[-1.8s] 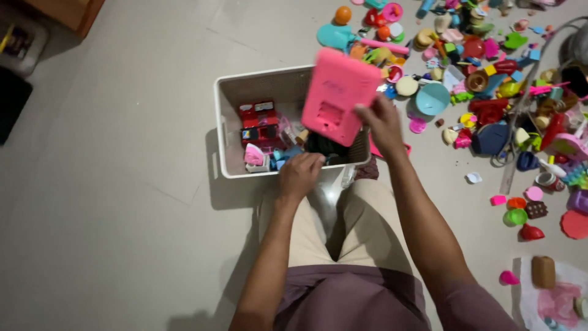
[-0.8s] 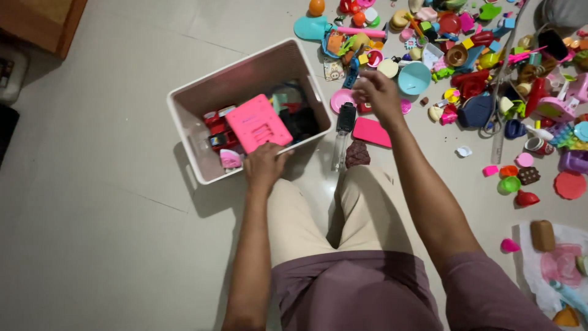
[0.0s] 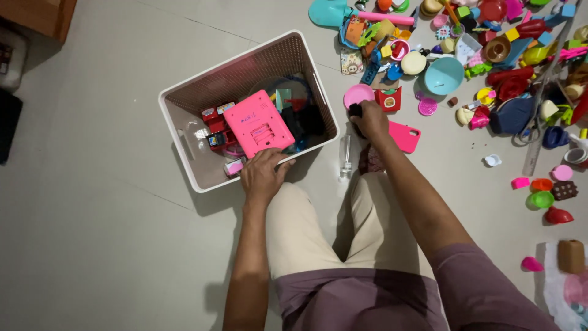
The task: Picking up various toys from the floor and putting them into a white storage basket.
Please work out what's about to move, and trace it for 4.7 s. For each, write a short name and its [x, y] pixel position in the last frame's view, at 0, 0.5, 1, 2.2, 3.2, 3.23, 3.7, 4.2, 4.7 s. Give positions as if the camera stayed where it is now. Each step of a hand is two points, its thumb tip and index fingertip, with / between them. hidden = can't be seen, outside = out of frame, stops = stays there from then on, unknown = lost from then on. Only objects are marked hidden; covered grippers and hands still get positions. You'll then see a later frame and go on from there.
white storage basket: [248, 110] [248, 109] [249, 112] [254, 113] [253, 113] [253, 113] [253, 115] [252, 113] [263, 108]
black toy car: [356, 113] [352, 111] [358, 72] [315, 129] stops
pink toy plate: [358, 97] [364, 88] [370, 78] [322, 115] stops
clear plastic bottle: [346, 156] [346, 156] [346, 156] [353, 152] [339, 66] [332, 69] [290, 90] [305, 88] [324, 86]
left hand: [292, 162]/[286, 159] [293, 162]/[286, 157] [294, 161]/[285, 160] [296, 162]/[288, 159] [296, 163]/[289, 155] [296, 163]/[289, 155] [296, 165]/[288, 157] [293, 163]/[286, 155] [299, 159]/[293, 144]
right hand: [352, 118]/[362, 105] [348, 114]/[355, 99] [361, 60]/[376, 65] [345, 142]/[354, 128] [339, 61]/[353, 30] [333, 65]/[346, 33] [295, 112]/[286, 96] [297, 113]/[288, 92] [404, 95]/[411, 81]

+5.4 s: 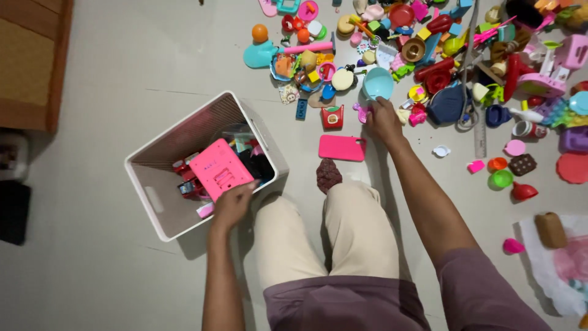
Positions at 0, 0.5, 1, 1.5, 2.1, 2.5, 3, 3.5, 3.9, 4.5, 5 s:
white storage basket: [202, 165] [211, 173] [226, 160] [234, 162] [216, 165] [222, 157] [221, 156] [222, 155] [219, 158] [219, 157] [228, 153]
light blue slotted bowl: [378, 85] [323, 81] [248, 170] [255, 184] [245, 178] stops
navy blue toy lid: [447, 106] [447, 106] [447, 106] [447, 106] [447, 106] [447, 92] [455, 93] [448, 92] [449, 91] [244, 126] [219, 184]
left hand: [253, 186]/[256, 183] [297, 197]/[290, 193] [307, 198]/[296, 193] [310, 200]/[302, 194] [298, 200]/[292, 189] [299, 193]/[293, 185] [295, 191]/[289, 184] [298, 187]/[293, 180] [297, 193]/[292, 185] [297, 192]/[290, 186] [293, 188]/[288, 178]
right hand: [369, 115]/[370, 106] [333, 108]/[334, 102] [248, 175]/[251, 150] [256, 182]/[253, 166] [375, 107]/[380, 94] [422, 105]/[452, 78] [436, 99]/[455, 88] [450, 105]/[464, 98] [442, 97]/[454, 89] [260, 138]/[252, 112] [221, 185]/[212, 172]

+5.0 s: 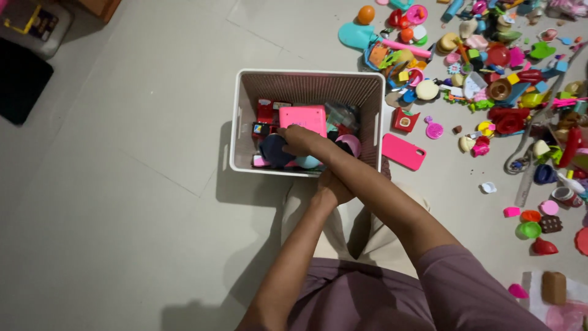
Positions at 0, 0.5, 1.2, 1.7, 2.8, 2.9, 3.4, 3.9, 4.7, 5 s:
bunch of toys with yellow cup: [402, 66] [402, 66] [401, 72] [400, 73] [354, 95] [339, 106] [336, 128] stops
pink phone case: [403, 152] [403, 152] [403, 152] [403, 152] [403, 152] [403, 152] [403, 152] [403, 152] [388, 159] [394, 141]
left hand: [363, 181]/[357, 170] [375, 185]/[361, 177] [375, 181]/[369, 160] [375, 179]/[368, 158] [364, 186]/[351, 176] [362, 186]/[349, 178] [357, 185]/[350, 178] [363, 184]/[356, 170] stops
right hand: [285, 151]/[278, 136] [344, 102]/[342, 87] [384, 82]/[411, 46] [388, 81]/[400, 62] [349, 105]/[357, 84] [335, 112]/[340, 105] [336, 136]/[334, 125] [386, 108]/[390, 106] [396, 154]/[397, 145] [396, 144]/[401, 141]

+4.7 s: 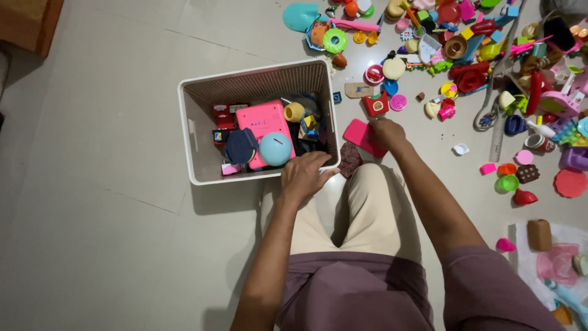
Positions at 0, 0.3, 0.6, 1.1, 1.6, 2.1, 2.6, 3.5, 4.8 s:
white storage basket: [259, 121] [258, 121] [258, 123] [258, 122] [250, 118] [255, 118] [252, 115] [250, 111] [311, 75]
pink phone case: [365, 137] [366, 117] [341, 52] [296, 100] [299, 95] stops
dark maroon toy grapes: [349, 159] [349, 159] [349, 159] [349, 159] [349, 159] [356, 166] [337, 68] hidden hidden
red plastic toy appliance: [469, 77] [469, 77] [469, 77] [469, 77] [469, 77] [469, 77] [469, 77] [469, 77] [465, 57]
left hand: [338, 171]/[328, 156] [338, 169]/[328, 155] [339, 168]/[328, 157] [337, 168]/[328, 163] [336, 158]/[329, 151] [339, 159]/[332, 153] [334, 154]/[328, 149] [329, 150]/[324, 147] [378, 114]/[354, 112]
right hand: [371, 131]/[371, 120] [368, 120]/[373, 116] [348, 65]/[352, 53] [306, 110]/[299, 97] [350, 141]/[355, 127] [344, 156]/[353, 138] [357, 68]/[362, 63] [316, 92]/[323, 71] [471, 58]/[476, 37]

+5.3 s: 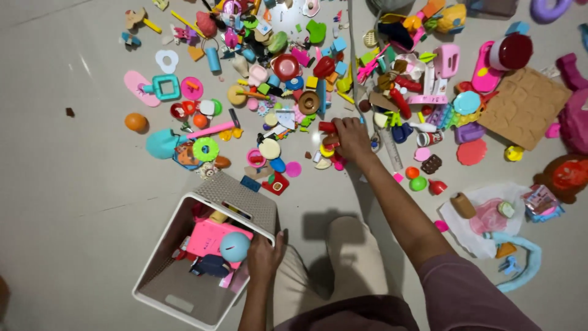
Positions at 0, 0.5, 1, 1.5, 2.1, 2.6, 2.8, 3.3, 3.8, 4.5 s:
white storage basket: [207, 253] [206, 269] [215, 267] [213, 260] [215, 260] [215, 260] [215, 260] [207, 262] [204, 254] [210, 259]
red plastic toy appliance: [329, 134] [330, 154] [325, 156] [292, 184] [221, 219] [219, 228] [217, 220] [212, 220] stops
bunch of toys with cream disc: [269, 148] [269, 148] [269, 148] [269, 148] [269, 148] [269, 148] [269, 148] [269, 148] [269, 141] [297, 151]
left hand: [281, 233]/[268, 236] [287, 238]/[274, 235] [302, 258]/[290, 257] [302, 254]/[291, 248] [262, 254]/[255, 242] [232, 255]/[211, 242] [232, 250]/[216, 240] [269, 201]/[234, 195] [270, 201]/[239, 192] [271, 200]/[239, 192]
right hand: [338, 147]/[333, 122] [333, 174]/[335, 155] [324, 172]/[327, 156] [292, 204]/[290, 189] [224, 238]/[213, 225] [218, 251]/[205, 237] [244, 233]/[239, 225] [289, 156]/[289, 140] [270, 151]/[256, 122] [294, 161]/[294, 144]

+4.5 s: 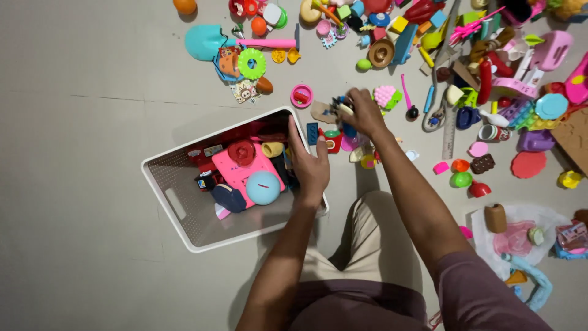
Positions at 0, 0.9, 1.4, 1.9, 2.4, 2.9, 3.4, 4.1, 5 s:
white storage basket: [233, 179] [222, 190] [222, 190] [222, 190] [222, 190] [222, 190] [226, 181] [235, 169] [234, 178]
bunch of toys with cream disc: [345, 109] [293, 144] [230, 167] [208, 164] [190, 171] stops
bunch of toys with brown bowl: [381, 52] [381, 52] [381, 52] [381, 52] [381, 52] [381, 52] [381, 52] [370, 53] [371, 109]
left hand: [321, 138]/[289, 117] [273, 178]/[280, 163] [216, 197]/[215, 191] [203, 192]/[188, 182] [195, 194]/[189, 184] [292, 178]/[280, 158] [317, 169]/[296, 145] [324, 169]/[307, 144] [325, 166]/[307, 144]
right hand: [341, 116]/[348, 97] [279, 155]/[290, 133] [210, 181]/[219, 163] [205, 187]/[203, 161] [226, 182]/[223, 164] [324, 134]/[322, 121] [376, 86]/[395, 63] [370, 56]/[367, 24] [375, 120]/[377, 99]

